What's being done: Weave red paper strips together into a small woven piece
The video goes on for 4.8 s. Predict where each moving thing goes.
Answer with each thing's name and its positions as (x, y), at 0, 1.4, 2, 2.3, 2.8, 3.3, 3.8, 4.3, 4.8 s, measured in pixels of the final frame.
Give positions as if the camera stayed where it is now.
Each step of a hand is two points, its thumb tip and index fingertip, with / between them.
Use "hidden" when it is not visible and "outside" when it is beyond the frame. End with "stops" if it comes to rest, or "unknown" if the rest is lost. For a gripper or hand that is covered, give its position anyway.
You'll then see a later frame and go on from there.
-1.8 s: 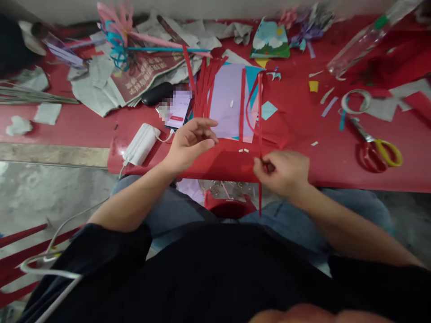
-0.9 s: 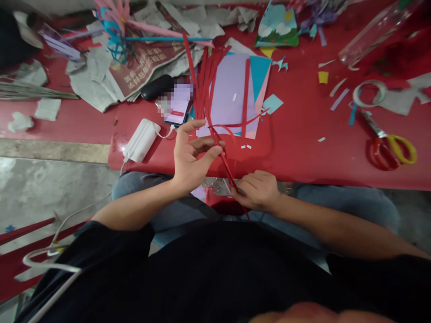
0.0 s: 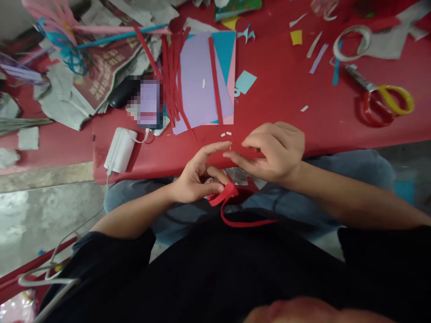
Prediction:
red paper strip woven piece: (227, 194) (221, 189) (223, 184) (223, 180) (225, 179) (225, 179) (226, 182) (227, 178) (228, 176)
left hand: (226, 192)/(227, 144) (225, 186)/(229, 160) (226, 183)/(230, 149) (225, 177)/(228, 166) (224, 177)/(228, 168) (223, 175)/(228, 157) (222, 175)/(228, 170) (217, 172)/(223, 165) (219, 175)/(222, 162)
right hand: (226, 154)/(242, 147) (238, 157)/(235, 162) (241, 161)/(242, 169) (240, 165)/(236, 164) (243, 169)/(234, 167) (241, 165)/(234, 168) (236, 165)/(234, 169) (235, 162)/(231, 156) (236, 170)/(220, 167)

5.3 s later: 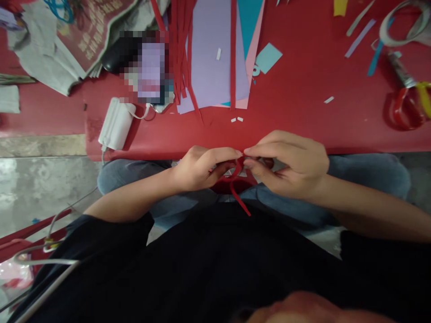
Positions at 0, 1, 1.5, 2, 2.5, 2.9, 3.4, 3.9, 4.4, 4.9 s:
red paper strip woven piece: (238, 170) (241, 178) (240, 172) (240, 175) (242, 177) (236, 175) (237, 174) (231, 187) (238, 162) (244, 158)
left hand: (233, 165)/(238, 154) (231, 169)/(248, 162) (236, 171)/(242, 152) (235, 169)/(239, 165) (235, 170)/(241, 165) (234, 168)/(237, 162) (234, 172)/(236, 165) (234, 184)/(237, 178) (183, 93)/(192, 73) (192, 83)/(193, 87)
right hand: (247, 160)/(244, 159) (251, 165)/(247, 166) (252, 162)/(246, 161) (252, 163)/(250, 168) (245, 167)/(252, 164) (250, 163)/(250, 163) (242, 155)/(238, 157) (231, 179)/(227, 176) (236, 162)/(231, 160) (242, 160)/(238, 159)

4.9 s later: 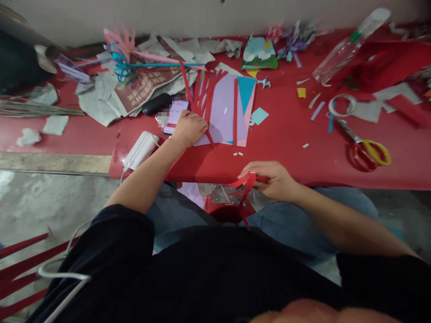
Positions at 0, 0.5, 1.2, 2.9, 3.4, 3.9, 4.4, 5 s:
red paper strip woven piece: (246, 183) (253, 178) (253, 178) (254, 183) (242, 191) (239, 196) stops
single red paper strip: hidden hidden hidden hidden (218, 181) (225, 191) (213, 183) (214, 184)
left hand: (207, 126)/(207, 129) (205, 133)/(210, 122) (202, 134)/(212, 124) unknown
right hand: (245, 185)/(242, 183) (249, 180)/(249, 182) (252, 177)/(251, 182) (253, 182)/(249, 186) (246, 189)/(241, 195) (244, 194)/(237, 197) stops

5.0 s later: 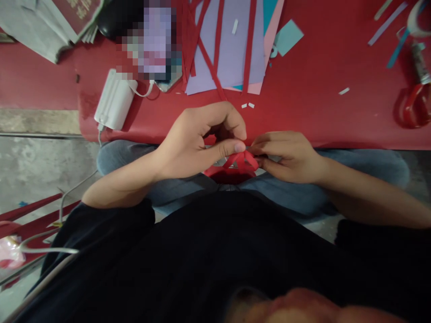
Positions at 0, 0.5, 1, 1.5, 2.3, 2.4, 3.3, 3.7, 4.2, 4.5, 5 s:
red paper strip woven piece: (248, 161) (247, 162) (248, 164) (247, 156) (247, 154) (246, 153) (240, 161) (239, 161) (239, 163) (238, 165) (238, 167)
left hand: (243, 148)/(240, 142) (243, 153)/(250, 153) (250, 156)/(253, 155) (172, 92)/(155, 69) (188, 96)/(183, 80) (201, 98)/(200, 97) (243, 155)/(241, 151) (242, 158)/(237, 153) (239, 160)/(231, 161) (239, 163)/(230, 161) (237, 166)/(235, 156)
right hand: (254, 159)/(242, 163) (253, 158)/(243, 163) (254, 157)/(246, 163) (258, 155)/(248, 161) (260, 155)/(252, 157) (259, 154)/(251, 156) (248, 156)/(241, 160) (245, 155)/(244, 160) (241, 157)/(241, 161) (236, 161)/(239, 165) (236, 165)/(234, 170)

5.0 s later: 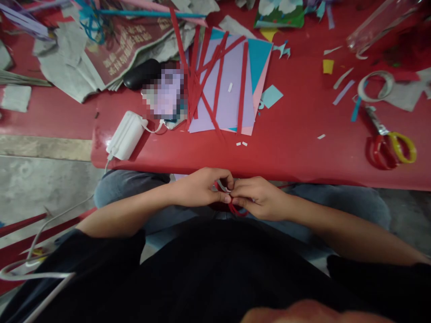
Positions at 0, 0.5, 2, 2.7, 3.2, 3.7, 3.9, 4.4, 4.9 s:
red paper strip woven piece: (233, 203) (232, 192) (247, 182) (248, 180) stops
left hand: (232, 201)/(231, 191) (164, 118)/(160, 106) unknown
right hand: (231, 201)/(229, 205) (237, 191)/(238, 198) (251, 182)/(252, 190) (253, 180)/(248, 184) (255, 177)/(249, 184) stops

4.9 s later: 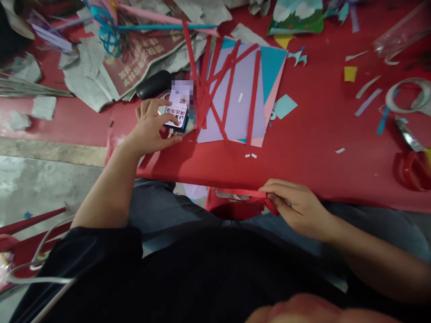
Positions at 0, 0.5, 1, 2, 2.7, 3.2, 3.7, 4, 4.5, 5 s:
red paper strip woven piece: (258, 196) (248, 185) (226, 204) (217, 203) (232, 192) (234, 195) (228, 196) (226, 192) stops
left hand: (182, 141)/(175, 125) (219, 158)/(219, 155) (198, 176)/(201, 167) (221, 212)/(217, 202) (226, 181)/(221, 169) (237, 211)/(222, 194) (231, 198)/(224, 177) (222, 184)/(221, 179) (218, 176)/(220, 172) (222, 178)/(225, 178)
right hand: (265, 193)/(257, 199) (253, 182)/(253, 187) (247, 199)/(231, 201) (219, 207)/(224, 209) (234, 202)/(237, 207) (234, 202)/(234, 208) (231, 191)/(231, 194) (227, 186)/(228, 185) stops

